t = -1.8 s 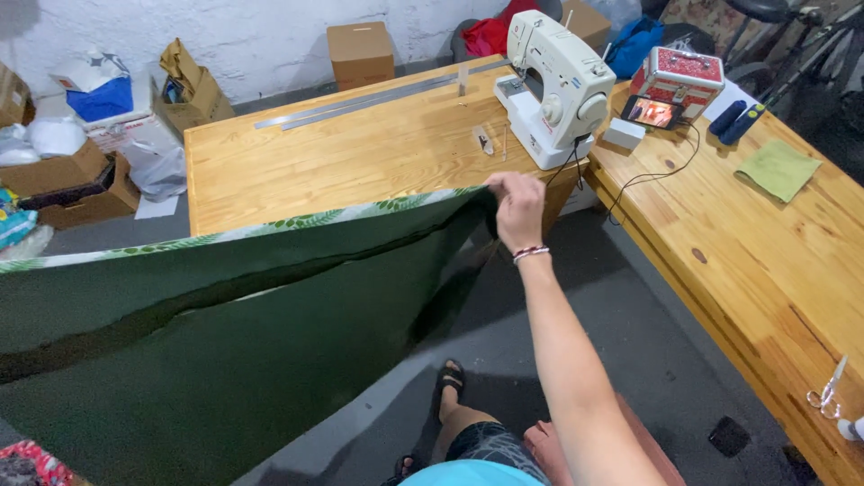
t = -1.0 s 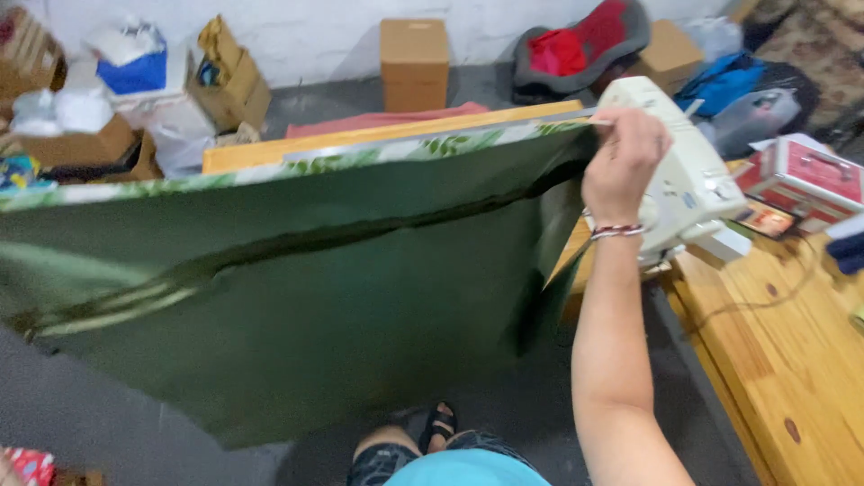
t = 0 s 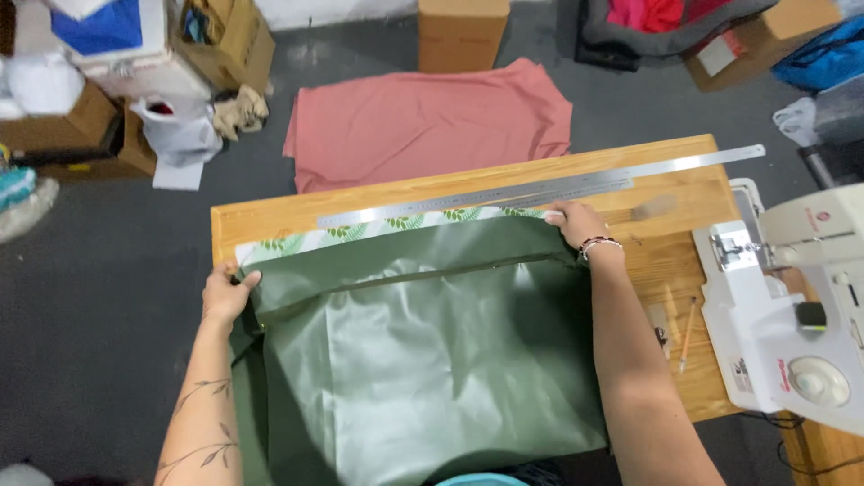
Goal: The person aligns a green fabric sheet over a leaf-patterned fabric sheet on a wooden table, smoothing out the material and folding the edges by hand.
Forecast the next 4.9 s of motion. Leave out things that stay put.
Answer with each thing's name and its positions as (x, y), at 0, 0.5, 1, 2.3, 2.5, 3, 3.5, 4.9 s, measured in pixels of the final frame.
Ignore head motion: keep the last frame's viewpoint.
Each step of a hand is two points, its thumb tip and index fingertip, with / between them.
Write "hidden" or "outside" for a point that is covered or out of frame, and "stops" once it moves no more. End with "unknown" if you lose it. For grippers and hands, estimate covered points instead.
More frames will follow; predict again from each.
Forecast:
green vinyl fabric sheet with zipper: (419, 358) (432, 339) (432, 370) (432, 326) (435, 333) (436, 356) (445, 387) (451, 382)
white leaf-patterned fabric sheet: (398, 224) (416, 223) (416, 223) (416, 223) (414, 217) (416, 235) (426, 283) (424, 272)
left hand: (259, 274)/(235, 265) (306, 325)/(290, 306) (298, 314)/(303, 310) (404, 300)/(401, 274) (434, 259)/(407, 225) (440, 302)/(408, 257) (443, 346)/(418, 316) (413, 321)/(411, 311)
right hand: (548, 217)/(547, 211) (559, 254)/(585, 227) (512, 284)/(516, 260) (516, 251)/(519, 229) (511, 248)/(518, 227) (510, 273)/(521, 247) (519, 322)/(527, 302) (525, 300)/(529, 290)

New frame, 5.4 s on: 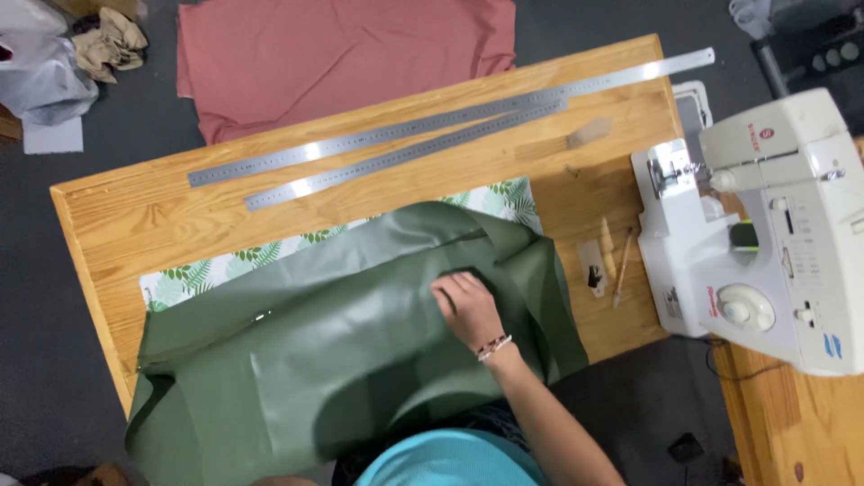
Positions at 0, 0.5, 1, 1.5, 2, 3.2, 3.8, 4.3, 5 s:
green vinyl fabric sheet with zipper: (358, 351) (358, 351) (357, 356) (371, 357) (387, 346) (527, 374) (558, 412) (577, 441) (605, 430)
right hand: (436, 291)/(434, 292) (428, 289)/(424, 287) (496, 300)/(492, 260) (542, 213)/(537, 181) (542, 193)/(546, 191) (550, 276)/(567, 255) (609, 365)/(621, 351) (604, 367)/(600, 336) (560, 304)/(556, 271)

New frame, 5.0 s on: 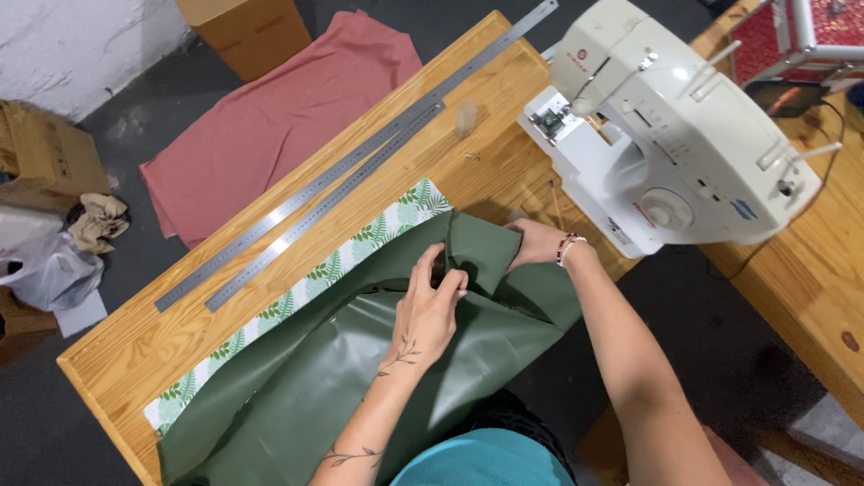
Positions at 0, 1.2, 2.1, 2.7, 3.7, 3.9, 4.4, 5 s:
green vinyl fabric sheet with zipper: (358, 371) (361, 357) (377, 338) (371, 336) (378, 337) (378, 338) (368, 339) (369, 337)
left hand: (459, 287)/(458, 291) (441, 193)/(441, 186) (421, 181)/(418, 182) (423, 211)/(421, 188) stops
right hand: (500, 275)/(489, 247) (452, 225)/(452, 223) (440, 212)/(442, 212) (439, 200)/(442, 200) (438, 200)/(448, 201) (438, 200)/(448, 200) (471, 161)/(474, 150) (474, 158)/(477, 156)

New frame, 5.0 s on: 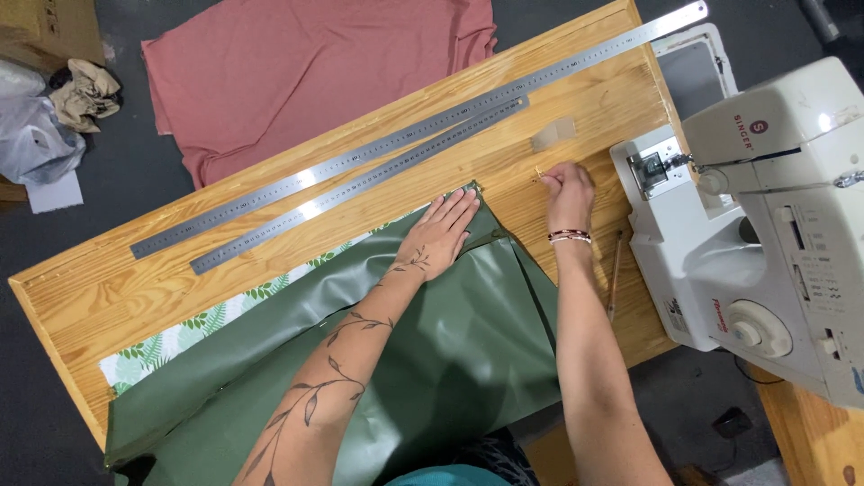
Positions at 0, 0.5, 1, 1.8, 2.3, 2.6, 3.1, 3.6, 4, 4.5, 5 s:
green vinyl fabric sheet with zipper: (371, 358) (371, 362) (373, 364) (367, 364) (369, 364) (374, 364) (373, 362) (368, 365) (365, 366) (351, 364) (331, 366)
white leaf-patterned fabric sheet: (277, 283) (277, 283) (277, 283) (277, 283) (277, 283) (277, 283) (277, 283) (277, 283) (277, 283) (256, 291) (247, 289)
small sewing pin: (539, 171) (491, 159) (475, 184) (467, 187) (467, 192) (471, 190) (473, 190) (462, 196) (470, 193) hidden hidden
left hand: (468, 233)/(480, 202) (468, 233)/(480, 203) (469, 232)/(480, 202) (456, 207)/(446, 187) (457, 200)/(464, 196) (460, 201)/(463, 191) (460, 205)/(463, 194) (458, 211)/(461, 200) (457, 208)/(463, 195) (374, 245)/(372, 232) (360, 237)/(361, 238)
right hand: (543, 178)/(547, 177) (493, 167)/(492, 160) (482, 181)/(478, 179) (476, 195)/(472, 191) (470, 197)/(469, 196) (472, 190)/(476, 184) (476, 191)/(489, 180) (466, 200)/(470, 193) (473, 200)/(476, 177) (471, 185)/(477, 170) (482, 169)/(487, 160)

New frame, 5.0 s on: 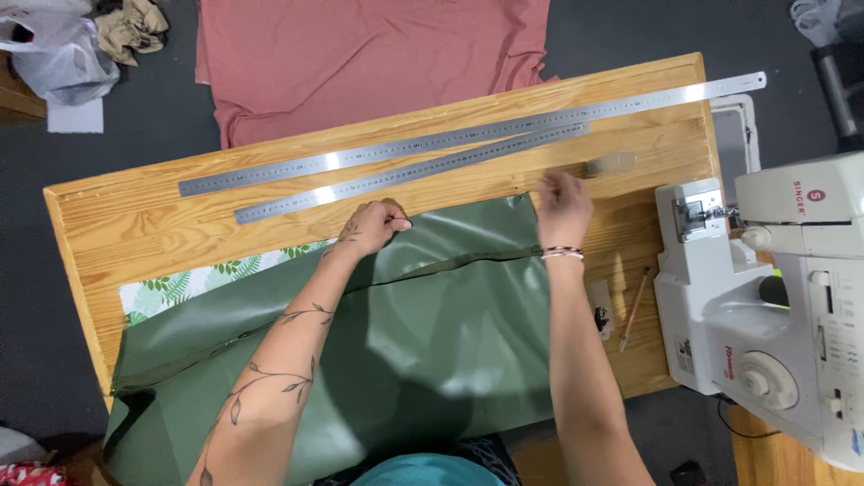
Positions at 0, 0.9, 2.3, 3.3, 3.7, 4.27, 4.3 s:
white leaf-patterned fabric sheet: (290, 254) (213, 284) stops
small sewing pin: hidden hidden hidden hidden (535, 181) (512, 199) (513, 198)
left hand: (410, 225)/(409, 227) (326, 271)/(299, 273) (452, 288)/(449, 247) (443, 275)/(446, 252) (442, 274)/(445, 252) (430, 268)/(432, 250) (425, 264)/(425, 247)
right hand: (539, 185)/(546, 178) (454, 250)/(499, 210) (446, 267)/(500, 208) (524, 187)/(535, 182) (536, 183)/(537, 182) (501, 224)/(510, 208) (501, 224)/(510, 209)

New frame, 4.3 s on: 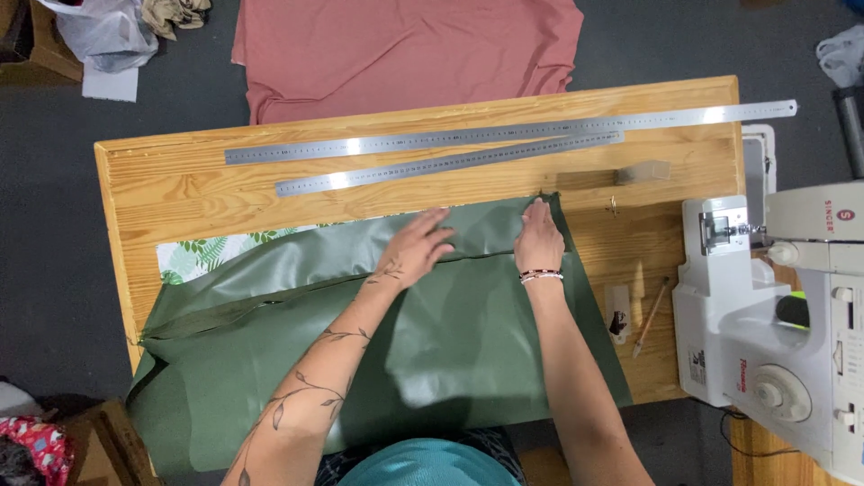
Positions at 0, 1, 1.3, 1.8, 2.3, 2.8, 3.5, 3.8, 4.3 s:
white leaf-patterned fabric sheet: (270, 236) (270, 236) (270, 236) (270, 236) (251, 242) (261, 240) (234, 247) (222, 252) (207, 255)
small sewing pin: (539, 197) (538, 201) (538, 199) (438, 215) stops
left hand: (451, 250)/(453, 235) (423, 216)/(425, 213) (423, 219)/(423, 213) (423, 220)/(424, 215) (428, 221)/(429, 219) (424, 219)/(435, 217) (327, 236)/(330, 225) (305, 240)/(306, 230) (297, 238)/(296, 231)
right hand: (526, 220)/(536, 207) (527, 219)/(528, 222) (526, 218)/(527, 222) (445, 217)/(442, 213) (446, 218)/(443, 214) (444, 218)/(443, 214) (594, 214)/(604, 205) (595, 216)/(604, 210) (489, 185)/(494, 183)

